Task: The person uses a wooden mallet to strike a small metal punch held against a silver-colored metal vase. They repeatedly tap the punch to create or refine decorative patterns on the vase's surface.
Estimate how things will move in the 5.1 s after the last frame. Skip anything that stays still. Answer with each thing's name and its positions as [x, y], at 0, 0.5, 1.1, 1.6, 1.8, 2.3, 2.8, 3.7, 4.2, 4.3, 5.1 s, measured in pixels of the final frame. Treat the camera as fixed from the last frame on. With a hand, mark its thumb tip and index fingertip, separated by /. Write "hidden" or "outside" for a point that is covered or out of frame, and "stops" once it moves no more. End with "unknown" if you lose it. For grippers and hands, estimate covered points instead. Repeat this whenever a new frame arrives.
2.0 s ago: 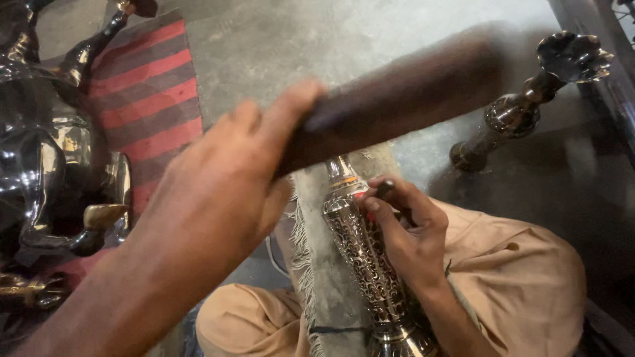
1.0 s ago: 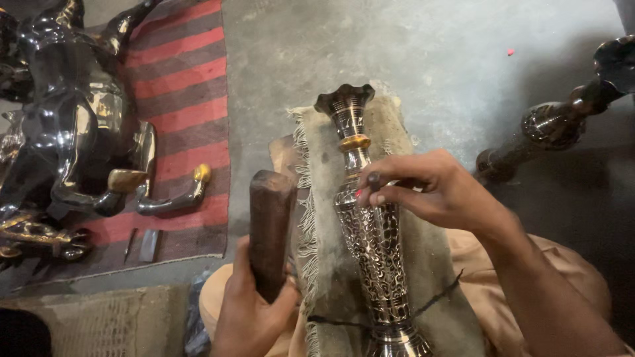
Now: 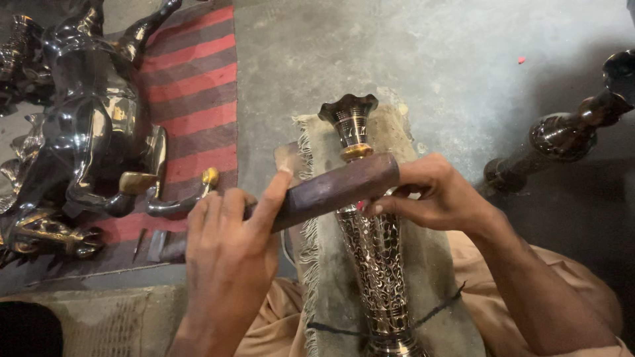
dark wooden mallet: [303, 203] [295, 198] [297, 198] [285, 192] [282, 194] [288, 187] [263, 203] [297, 193] [302, 186] [289, 199] [296, 188]
small metal punch with red tip: [369, 201] [368, 200] [368, 203] [366, 199] [365, 200] [367, 188] [375, 178] [377, 192] [376, 195] [373, 202] [370, 199]
left hand: [270, 226]/[286, 172] [278, 219]/[271, 164] [263, 211]/[275, 165] [270, 221]/[260, 163] [265, 224]/[256, 163] [275, 227]/[261, 163] [237, 240]/[232, 184] [275, 233]/[265, 180] [275, 229]/[277, 163] [258, 212]/[280, 164] [259, 217]/[277, 158]
right hand: [376, 207]/[367, 199] [378, 205]/[368, 201] [378, 207]/[366, 203] [375, 207]/[357, 196] [375, 208]/[357, 195] [374, 204]/[360, 186] [380, 179]/[370, 176] [380, 210]/[371, 187] [382, 209]/[373, 189] [378, 212]/[371, 202] [375, 211]/[366, 197]

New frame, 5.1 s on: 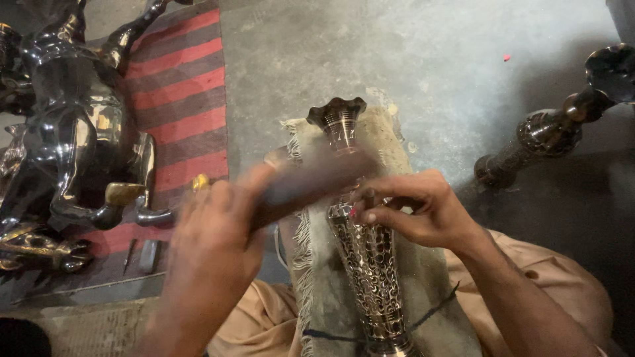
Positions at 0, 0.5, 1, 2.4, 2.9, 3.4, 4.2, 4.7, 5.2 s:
dark wooden mallet: [288, 193] [278, 198] [274, 181] [246, 262] [276, 216] [284, 208] [282, 213] [272, 197] [278, 209]
small metal punch with red tip: [363, 201] [363, 206] [362, 201] [361, 208] [365, 205] [361, 207] [359, 214] stops
left hand: [251, 224]/[266, 164] [240, 213]/[264, 164] [251, 219]/[246, 153] [302, 283]/[271, 250] [270, 253]/[249, 202] [256, 247]/[254, 187] [250, 236]/[252, 184] [262, 235]/[247, 178] [239, 227]/[258, 182]
right hand: [369, 213]/[358, 199] [366, 218]/[355, 205] [366, 216]/[352, 198] [369, 225]/[354, 200] [366, 220]/[357, 207] [367, 222]/[354, 202] [366, 225]/[356, 215] [367, 225]/[354, 213] [364, 222]/[351, 213]

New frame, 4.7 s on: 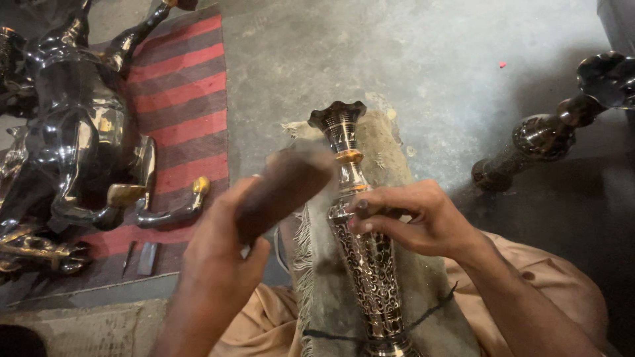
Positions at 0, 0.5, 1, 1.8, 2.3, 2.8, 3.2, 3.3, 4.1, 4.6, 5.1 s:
dark wooden mallet: [273, 198] [278, 210] [273, 196] [243, 257] [273, 238] [280, 217] [280, 217] [279, 225] [287, 224] [280, 218] [286, 208]
left hand: [262, 235]/[249, 179] [240, 228]/[259, 183] [258, 234]/[248, 171] [286, 273]/[254, 231] [267, 275]/[246, 226] [265, 259]/[250, 200] [261, 251]/[255, 199] [252, 248]/[260, 201] [253, 243]/[264, 199] [251, 239]/[256, 188] [266, 243]/[259, 183]
right hand: [366, 226]/[354, 214] [363, 223]/[351, 214] [364, 222]/[352, 200] [370, 223]/[354, 208] [364, 230]/[351, 211] [367, 230]/[354, 210] [364, 229]/[353, 215] [364, 228]/[354, 220] [365, 229]/[354, 221] [367, 230]/[356, 221] [368, 223]/[357, 200]

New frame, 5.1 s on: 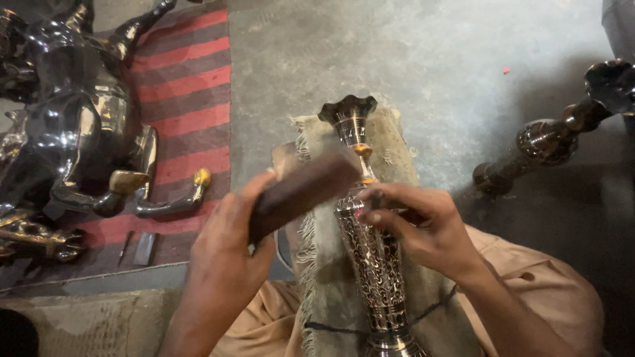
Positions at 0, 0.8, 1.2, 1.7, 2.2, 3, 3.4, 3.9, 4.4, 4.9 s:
dark wooden mallet: [292, 200] [276, 215] [262, 233] [267, 270] [290, 243] [274, 233] [272, 230] [293, 231] [288, 230] [285, 232]
small metal punch with red tip: [371, 202] [358, 211] [393, 189] [362, 221] [358, 220] [357, 223] [357, 224] [362, 224] [359, 212] [354, 218]
left hand: [269, 235]/[266, 174] [250, 240]/[264, 186] [261, 271]/[245, 222] [294, 297]/[275, 270] [277, 278]/[267, 225] [273, 266]/[253, 213] [271, 258]/[249, 207] [262, 255]/[270, 208] [268, 255]/[268, 201] [261, 258]/[260, 209]
right hand: [372, 218]/[362, 196] [363, 225]/[350, 209] [392, 200]/[380, 186] [370, 240]/[352, 222] [371, 234]/[353, 217] [367, 237]/[351, 219] [368, 237]/[351, 219] [365, 237]/[355, 232] [369, 228]/[351, 214] [364, 232]/[345, 215]

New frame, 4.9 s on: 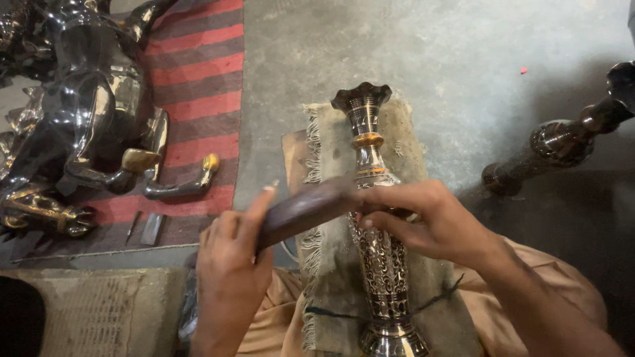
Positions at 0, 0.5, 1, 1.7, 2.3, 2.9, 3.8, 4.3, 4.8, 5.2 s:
dark wooden mallet: [291, 218] [281, 228] [285, 286] [274, 292] [306, 285] [322, 224] [322, 205] [314, 212] [319, 206] [304, 204]
small metal punch with red tip: [360, 208] [361, 210] [391, 209] [470, 250] [402, 224] [403, 223] [406, 222] hidden hidden hidden
left hand: [265, 243]/[267, 194] [260, 255]/[257, 207] [275, 311]/[284, 268] [424, 356]/outside [304, 316]/[304, 270] [288, 258]/[299, 199] [286, 239]/[296, 173] [284, 209]/[314, 175] [282, 210]/[304, 169] [277, 196]/[299, 164]
right hand: [369, 223]/[351, 205] [372, 225]/[356, 221] [379, 243]/[403, 207] [472, 251]/[467, 239] [395, 240]/[395, 216] [402, 233]/[403, 209] [391, 226]/[402, 205] [413, 227]/[415, 214] [408, 227]/[408, 210] [405, 225]/[398, 206]

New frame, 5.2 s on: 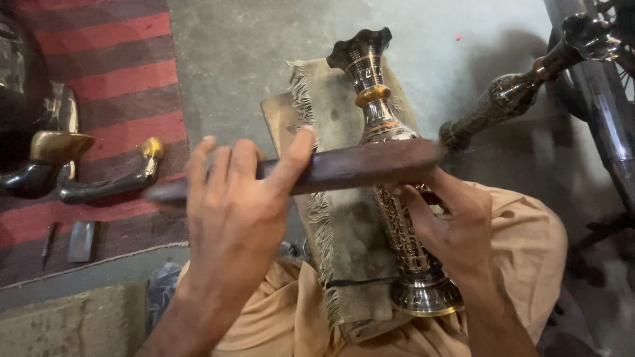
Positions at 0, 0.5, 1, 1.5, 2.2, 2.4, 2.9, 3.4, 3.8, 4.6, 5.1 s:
dark wooden mallet: [317, 172] [332, 164] [317, 177] [325, 151] [321, 160] [324, 149] [313, 170] [332, 163] [316, 162] [267, 173] [305, 186]
small metal punch with red tip: hidden [404, 183] [411, 169] [398, 176] [396, 172] [395, 175] [391, 179] [389, 179] [388, 178] [424, 159] [384, 168]
left hand: [278, 169]/[310, 126] [290, 193]/[296, 129] [300, 220]/[286, 160] [301, 199]/[291, 137] [283, 209]/[293, 139] [290, 200]/[290, 123] [271, 186]/[302, 133] [294, 192]/[304, 131] [274, 185]/[305, 127] [292, 216]/[271, 175] [295, 228]/[285, 172]
right hand: [403, 183]/[397, 165] [394, 187]/[393, 173] [405, 175]/[403, 155] [399, 189]/[396, 163] [397, 186]/[394, 160] [393, 190]/[393, 164] [398, 187]/[390, 165] [395, 190]/[389, 173] [397, 189]/[389, 169] [417, 172]/[411, 152] [391, 187]/[379, 159]

